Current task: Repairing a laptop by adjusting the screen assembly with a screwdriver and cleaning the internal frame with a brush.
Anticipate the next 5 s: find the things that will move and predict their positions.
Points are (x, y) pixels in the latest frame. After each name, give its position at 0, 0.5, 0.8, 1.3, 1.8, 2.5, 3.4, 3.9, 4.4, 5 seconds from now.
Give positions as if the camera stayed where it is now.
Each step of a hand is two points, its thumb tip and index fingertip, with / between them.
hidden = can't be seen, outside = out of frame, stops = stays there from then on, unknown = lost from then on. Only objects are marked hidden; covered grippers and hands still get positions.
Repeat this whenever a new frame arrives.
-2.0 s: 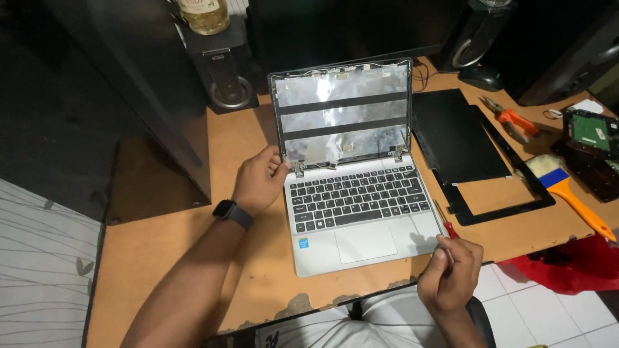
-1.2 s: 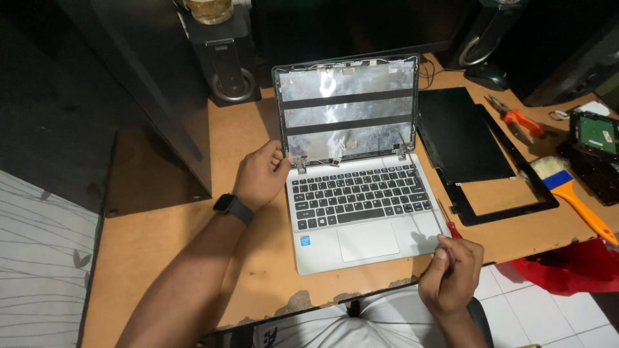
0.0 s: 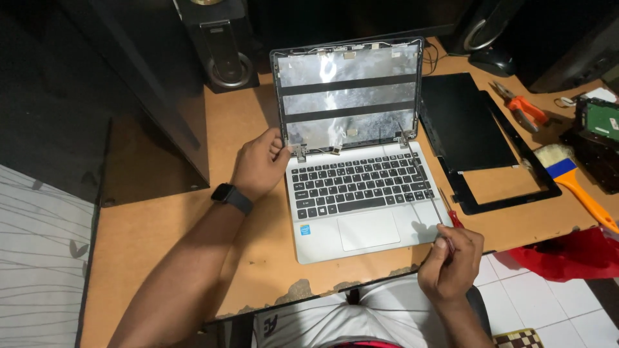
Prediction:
left hand: (288, 149)/(281, 150) (288, 148)/(283, 147) (288, 149)/(281, 150) (288, 149)/(283, 147) (287, 149)/(284, 135) (288, 149)/(280, 121) (282, 142)/(253, 99) (283, 65)/(278, 44) (281, 69)/(279, 41) (284, 55)/(287, 52)

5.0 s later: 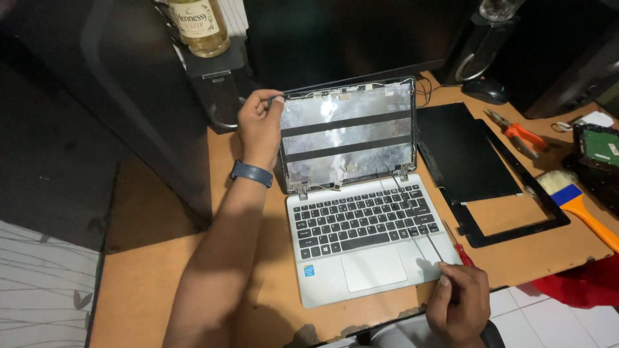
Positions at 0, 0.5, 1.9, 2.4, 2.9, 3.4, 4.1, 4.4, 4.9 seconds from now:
long red-handled screwdriver: (424, 230) (423, 230) (423, 229) (422, 226) (424, 228) (428, 232) (427, 230) (396, 260) (395, 246)
left hand: (279, 100)/(282, 96) (278, 101)/(281, 97) (279, 102)/(281, 100) (277, 105)/(279, 103) (276, 114)/(285, 107) (282, 139)/(272, 141) (290, 190)/(294, 175) (285, 191)/(272, 192) (296, 189)/(278, 191)
right hand: (448, 276)/(444, 265) (447, 276)/(444, 264) (445, 276)/(443, 263) (446, 276)/(443, 263) (447, 275)/(443, 263) (450, 277)/(448, 265) (454, 282)/(452, 267) (431, 301)/(435, 283) (429, 285)/(438, 270)

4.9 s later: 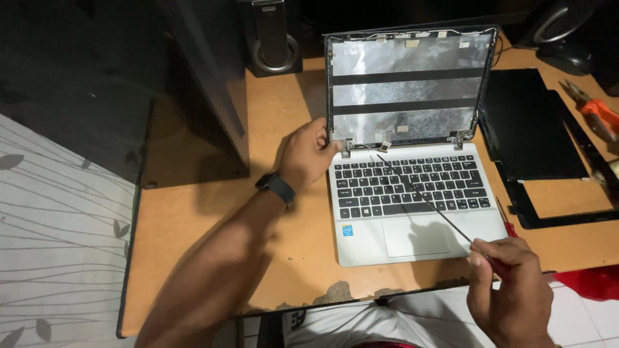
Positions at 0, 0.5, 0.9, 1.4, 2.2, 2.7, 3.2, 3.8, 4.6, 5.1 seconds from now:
long red-handled screwdriver: (442, 215) (470, 226) (477, 229) (467, 230) (507, 205) (565, 232) (450, 205) (401, 187) (382, 188) (373, 188)
left hand: (341, 143)/(321, 144) (350, 144)/(342, 115) (344, 140)/(341, 121) (339, 139)/(346, 115) (338, 142)/(340, 115) (342, 141)/(345, 117) (340, 140)/(345, 114) (345, 141)/(340, 119) (341, 142)/(343, 125) (341, 143)/(343, 125)
right hand: (476, 258)/(488, 245) (505, 264)/(509, 258) (512, 275)/(511, 266) (495, 274)/(501, 262) (525, 250)/(532, 239) (596, 263)/(602, 258) (473, 235)/(480, 223) (421, 219)/(428, 207) (378, 212)/(412, 221) (411, 231)/(394, 221)

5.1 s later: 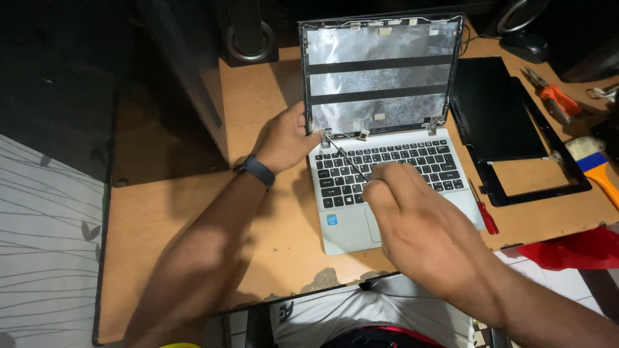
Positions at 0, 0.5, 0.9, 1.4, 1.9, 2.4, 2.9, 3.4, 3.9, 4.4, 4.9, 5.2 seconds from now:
long red-handled screwdriver: (358, 170) (357, 159) (370, 151) (457, 163) (558, 176) (548, 170) (539, 170) stops
orange and blue paintbrush: (600, 174) (600, 174) (600, 174) (600, 174) (600, 174) (600, 174) (601, 153) (603, 125) (362, 44) (349, 106) (333, 125) (339, 135)
left hand: (322, 132)/(323, 114) (323, 132)/(322, 113) (322, 133)/(321, 110) (321, 134)/(319, 121) (321, 130)/(326, 112) (321, 130)/(326, 110) (317, 127)/(325, 105) (312, 114)/(318, 92) (301, 59)/(316, 52) (304, 60)/(323, 63) (306, 57)/(315, 55) (303, 59)/(313, 54)
right hand: (394, 215)/(378, 206) (378, 183)/(375, 184) (366, 174)/(392, 156) (483, 183)/(478, 164) (572, 213)/(567, 209) (581, 194)/(585, 194) unknown

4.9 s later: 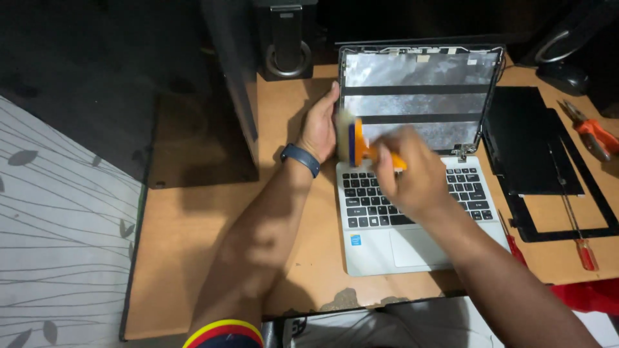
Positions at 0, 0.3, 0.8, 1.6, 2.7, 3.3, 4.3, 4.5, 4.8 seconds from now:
orange and blue paintbrush: (368, 148) (372, 159) (457, 54) (555, 75) (514, 154) (498, 153) (454, 156) (429, 171) (423, 170)
left hand: (341, 78)/(348, 75) (339, 79)/(346, 74) (342, 71)/(349, 55) (341, 74)/(355, 56) (340, 73)/(348, 57) (340, 75)/(349, 58) (340, 74)/(350, 57) (337, 73)/(340, 60) (341, 74)/(348, 60)
right hand: (380, 149)/(378, 145) (383, 153)/(381, 151) (486, 59)/(479, 54) (596, 82)/(592, 74) (543, 153)/(536, 155) (521, 161)/(517, 156) (483, 167)/(474, 157) (453, 189)/(441, 182) (451, 186)/(437, 179)

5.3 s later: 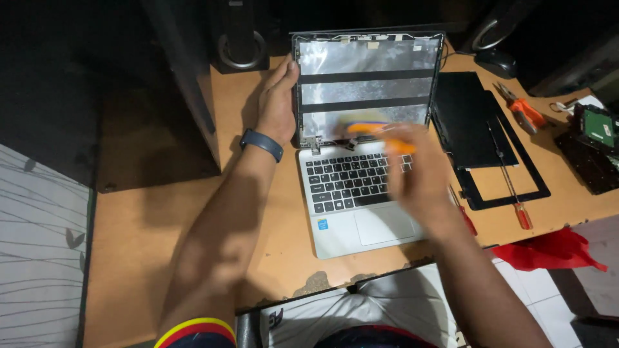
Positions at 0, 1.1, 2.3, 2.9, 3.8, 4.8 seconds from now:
orange and blue paintbrush: (375, 132) (358, 121) (451, 121) (444, 125) (452, 126) (465, 130)
left hand: (294, 63)/(297, 49) (294, 68)/(293, 75) (294, 63)/(299, 72) (294, 64)/(308, 72) (290, 65)/(311, 73) (294, 71)/(323, 75)
right hand: (391, 147)/(386, 131) (388, 117)/(373, 118) (474, 127)/(463, 122) (489, 134)/(471, 127) (485, 130)/(472, 124) (481, 131)/(478, 127)

